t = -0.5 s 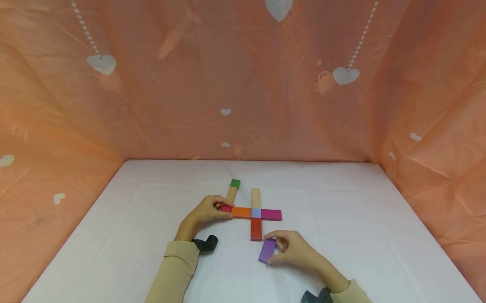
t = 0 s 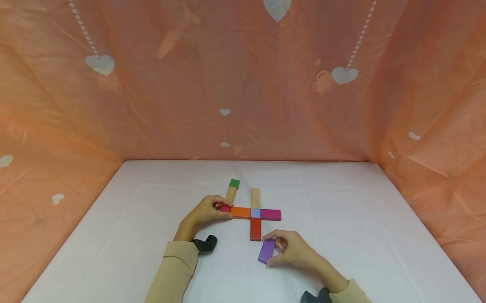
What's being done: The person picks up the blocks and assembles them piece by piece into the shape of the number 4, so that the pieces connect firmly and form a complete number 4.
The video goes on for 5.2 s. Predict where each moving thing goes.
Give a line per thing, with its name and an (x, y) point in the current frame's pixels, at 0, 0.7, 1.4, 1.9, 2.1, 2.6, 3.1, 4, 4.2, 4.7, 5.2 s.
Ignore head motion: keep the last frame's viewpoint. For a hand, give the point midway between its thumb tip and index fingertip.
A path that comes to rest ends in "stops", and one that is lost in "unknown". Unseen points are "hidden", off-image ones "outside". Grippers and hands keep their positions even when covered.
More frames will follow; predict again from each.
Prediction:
purple rectangular block: (267, 251) (267, 253) (266, 257) (267, 257) (266, 258) (265, 260) (264, 261) (262, 261) stops
right hand: (262, 253) (262, 255) (262, 257) (262, 259) (261, 260) (261, 262) (260, 262) stops

